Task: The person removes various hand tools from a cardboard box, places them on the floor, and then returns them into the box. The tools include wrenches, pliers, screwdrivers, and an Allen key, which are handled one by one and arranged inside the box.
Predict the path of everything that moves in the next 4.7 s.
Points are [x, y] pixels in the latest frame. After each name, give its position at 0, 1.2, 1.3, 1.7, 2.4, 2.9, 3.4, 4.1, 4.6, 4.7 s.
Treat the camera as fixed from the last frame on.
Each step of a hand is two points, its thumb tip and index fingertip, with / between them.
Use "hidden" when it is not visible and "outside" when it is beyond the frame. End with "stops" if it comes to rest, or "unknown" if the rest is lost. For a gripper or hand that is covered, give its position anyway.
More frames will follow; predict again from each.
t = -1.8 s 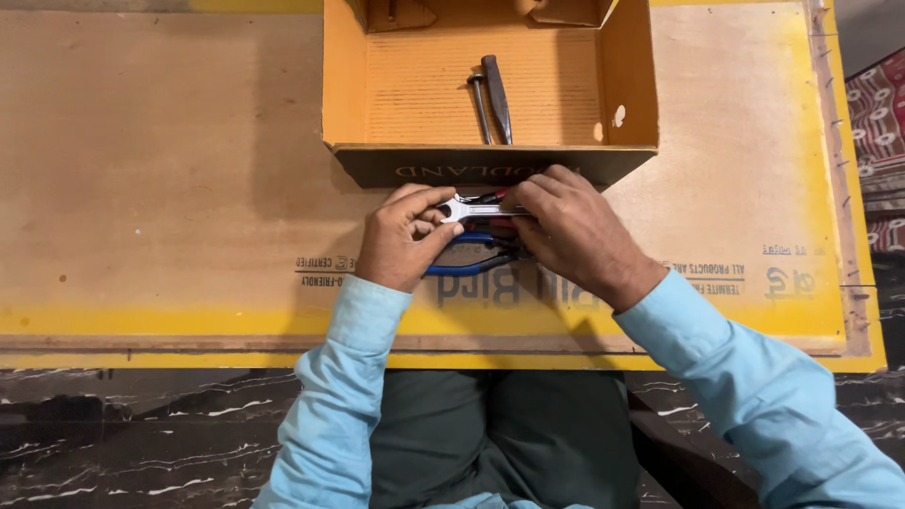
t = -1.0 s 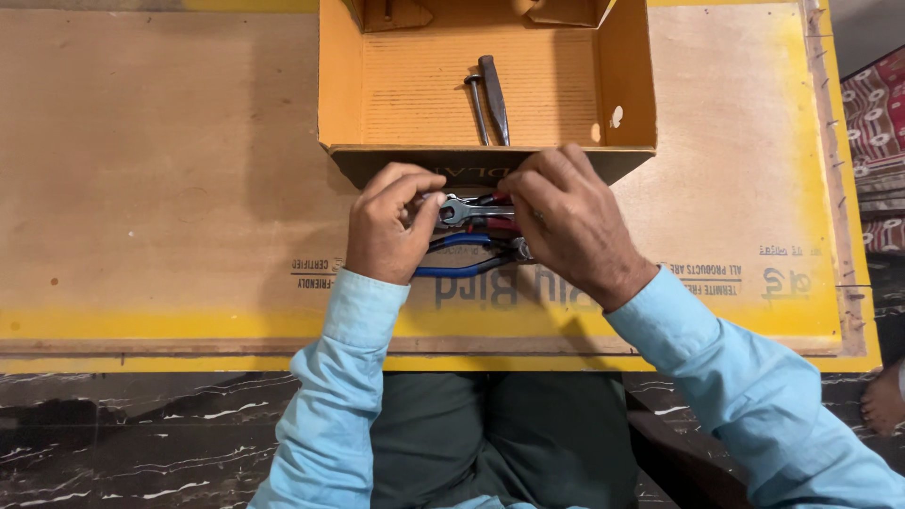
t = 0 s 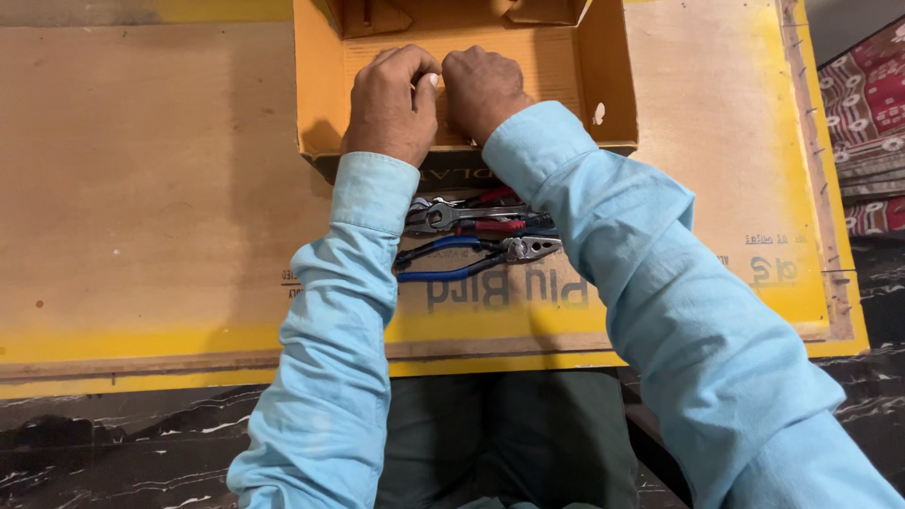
dark metal bolt: hidden hidden [443, 92] [452, 89] [474, 192] [463, 210] [464, 208] hidden hidden hidden
left hand: [431, 76]/[429, 70] [414, 68]/[413, 56] [417, 67]/[410, 46] [423, 60]/[417, 36] [453, 201]/[452, 176] [451, 217]/[449, 195] [442, 216]/[431, 186] [439, 101]/[442, 95] [433, 94]/[431, 91] [433, 95]/[432, 92]
right hand: [458, 93]/[464, 81] [431, 100]/[456, 120] [425, 73]/[447, 93] [457, 80]/[445, 111] [493, 202]/[484, 186] [490, 222]/[487, 207] [503, 215]/[489, 200] [534, 105]/[534, 94] [518, 99]/[527, 63] [508, 93]/[518, 50]

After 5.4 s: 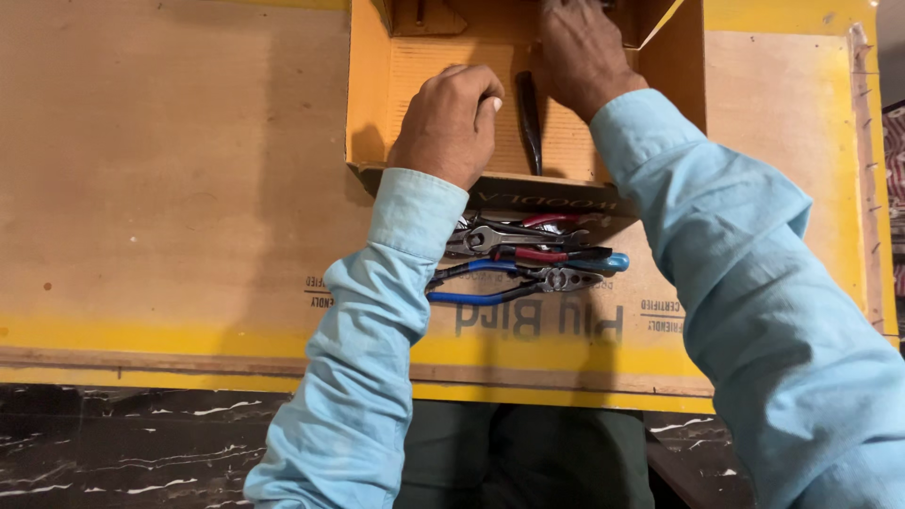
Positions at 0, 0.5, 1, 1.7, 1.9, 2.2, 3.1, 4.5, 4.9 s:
dark flat chisel: [529, 120] [533, 125] [547, 111] [525, 114] stops
T-handle socket wrench: hidden hidden hidden hidden hidden hidden [566, 112] [519, 280] [551, 285]
left hand: [494, 98]/[492, 97] [494, 97]/[492, 97] [494, 98]/[492, 99] [495, 97]/[493, 97] [496, 96]/[494, 96] [493, 94]/[491, 96] [422, 110]/[403, 75] [435, 270]/[425, 248] [462, 227]/[466, 215]
right hand: [540, 42]/[556, 11] [509, 105]/[544, 86] [525, 75]/[546, 82] [530, 44]/[552, 20] [542, 54]/[562, 30] unknown

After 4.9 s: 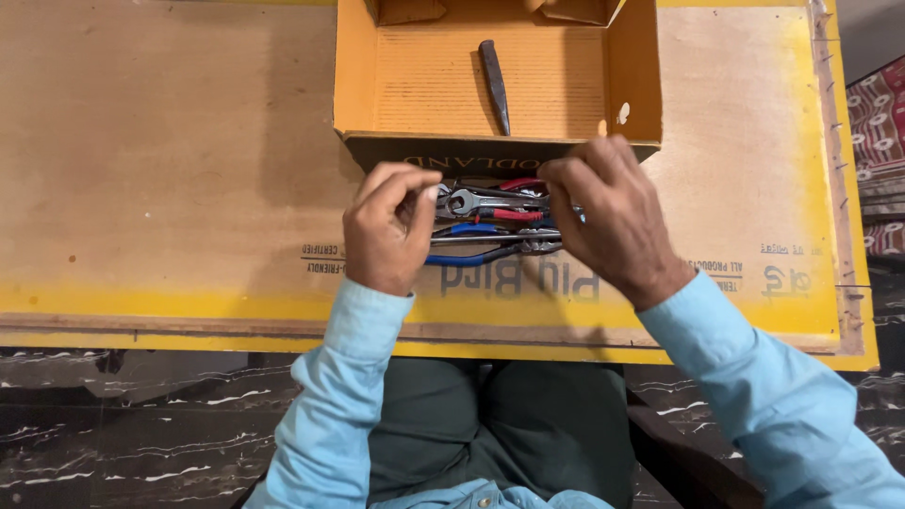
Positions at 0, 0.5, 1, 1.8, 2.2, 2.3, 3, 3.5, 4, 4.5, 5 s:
large silver open-end wrench: [505, 202] [505, 202] [505, 202] [505, 202] [505, 202] [505, 202] [505, 202] [488, 210] [487, 216] hidden hidden
dark flat chisel: [495, 86] [495, 76] [491, 78] [502, 33] [533, 162] [523, 188] [485, 233] [483, 244] [478, 243] [476, 250] hidden
left hand: [429, 190]/[432, 178] [465, 80]/[467, 76] [468, 81]/[468, 79] [477, 78]/[461, 36] [455, 146]/[456, 122] [459, 173]/[456, 150] [469, 250]/[458, 223] [482, 271]/[447, 199] [482, 273]/[447, 202] [483, 275]/[447, 203] [476, 261]/[422, 191]
right hand: [551, 181]/[551, 175] [488, 97]/[511, 65] [500, 102]/[513, 97] [512, 28]/[516, 64] [554, 184]/[553, 183] [543, 206]/[543, 195] [507, 250]/[512, 185] [504, 272]/[505, 194] [504, 269]/[510, 201] [504, 268]/[508, 212] [497, 248]/[504, 200]

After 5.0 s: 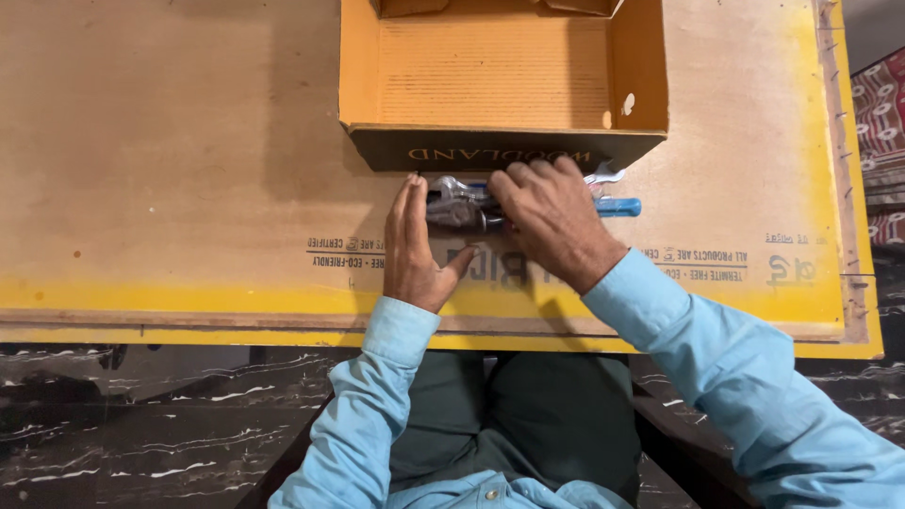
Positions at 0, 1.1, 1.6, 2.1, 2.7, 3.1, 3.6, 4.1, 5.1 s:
bunch of pliers, screwdrivers and wrenches: [495, 204] [496, 207] [484, 216] [485, 219] [483, 218] [484, 218] [483, 215] [475, 213] [493, 226]
small silver open-end wrench: hidden hidden hidden hidden hidden hidden hidden [447, 188] [477, 223]
left hand: [476, 253]/[421, 182] [484, 258]/[426, 182] [490, 267]/[437, 186] [477, 249]/[444, 199] [478, 253]/[430, 191] [468, 250]/[428, 191] [463, 250]/[426, 191] [462, 252]/[423, 192] [484, 263]/[440, 194]
right hand: [497, 239]/[504, 191] [521, 211]/[506, 181] [494, 237]/[472, 194] [504, 230]/[499, 209] [508, 208]/[503, 174] [500, 268]/[503, 174] [502, 264]/[501, 188] [495, 251]/[491, 191] [485, 260]/[503, 186]

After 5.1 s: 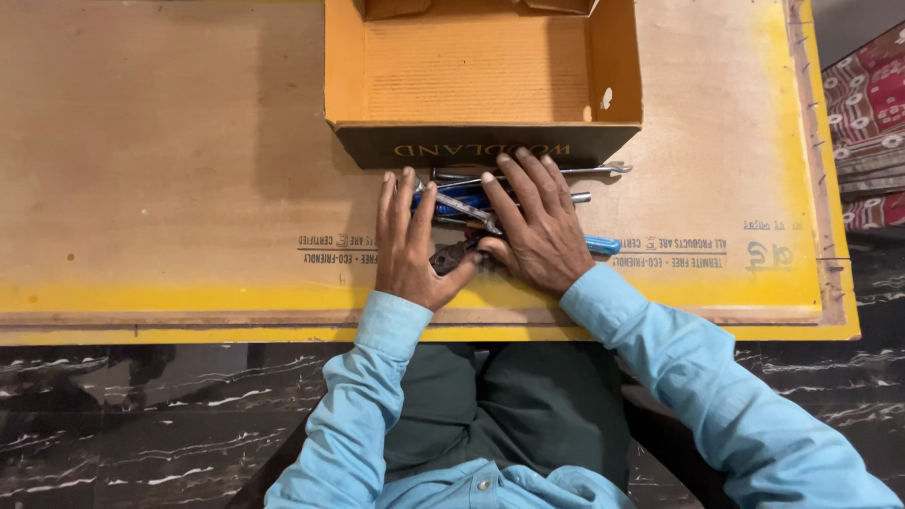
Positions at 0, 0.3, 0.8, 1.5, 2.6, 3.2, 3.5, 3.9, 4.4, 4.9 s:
T-handle socket wrench: hidden [507, 203] [507, 203] [485, 208] stops
small silver open-end wrench: [465, 209] [504, 229] stops
left hand: [474, 250]/[428, 182] [478, 255]/[428, 180] [470, 244]/[430, 185] [469, 245]/[423, 184] [468, 243]/[413, 183] [465, 238]/[412, 182] [469, 245]/[442, 213] [473, 254]/[464, 250] [472, 254]/[465, 251] [479, 256]/[472, 253]
right hand: [474, 247]/[490, 174] [539, 255]/[549, 205] [559, 242]/[547, 204] [545, 212]/[573, 166] [561, 203]/[569, 170] [539, 234]/[539, 181] [542, 218]/[547, 171] [565, 199]/[567, 169] [578, 208]/[580, 184] [517, 247]/[518, 217]

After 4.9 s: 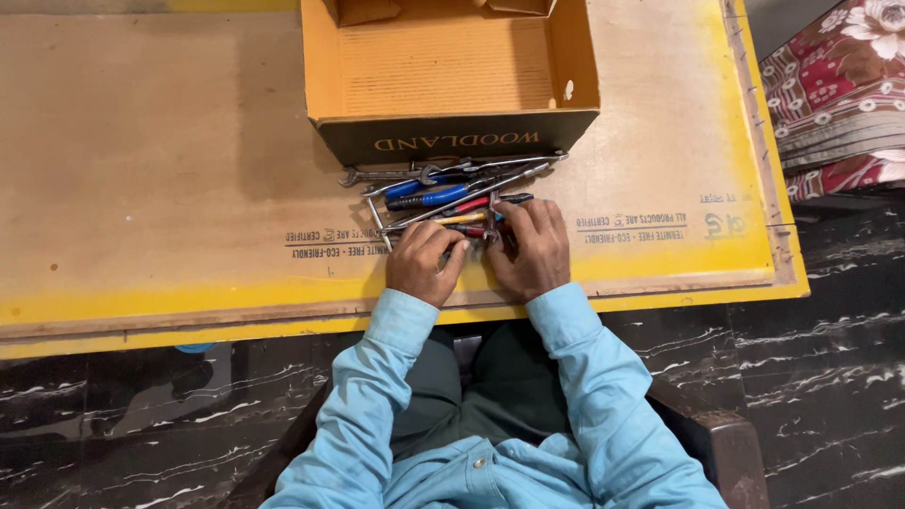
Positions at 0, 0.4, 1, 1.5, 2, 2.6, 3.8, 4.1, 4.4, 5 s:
small silver open-end wrench: [492, 216] [495, 202] [505, 214] [515, 226] [492, 229] [476, 251] [485, 264] [485, 262] [482, 266] [477, 198]
left hand: [464, 245]/[458, 242] [463, 244]/[458, 240] [462, 243]/[458, 238] [499, 249]/[493, 225] [459, 225]/[465, 216] [453, 222]/[468, 218] [461, 230]/[471, 214] [468, 235]/[474, 213] [468, 240]/[472, 215] [437, 200]/[442, 185]
right hand: [499, 233]/[499, 203] [491, 226]/[490, 209] [538, 202]/[543, 189] [538, 209]/[540, 186] [520, 235]/[513, 218] [500, 268]/[480, 259] [503, 269]/[475, 254] [500, 272]/[473, 256] [491, 276]/[470, 267] [473, 215]/[468, 205]

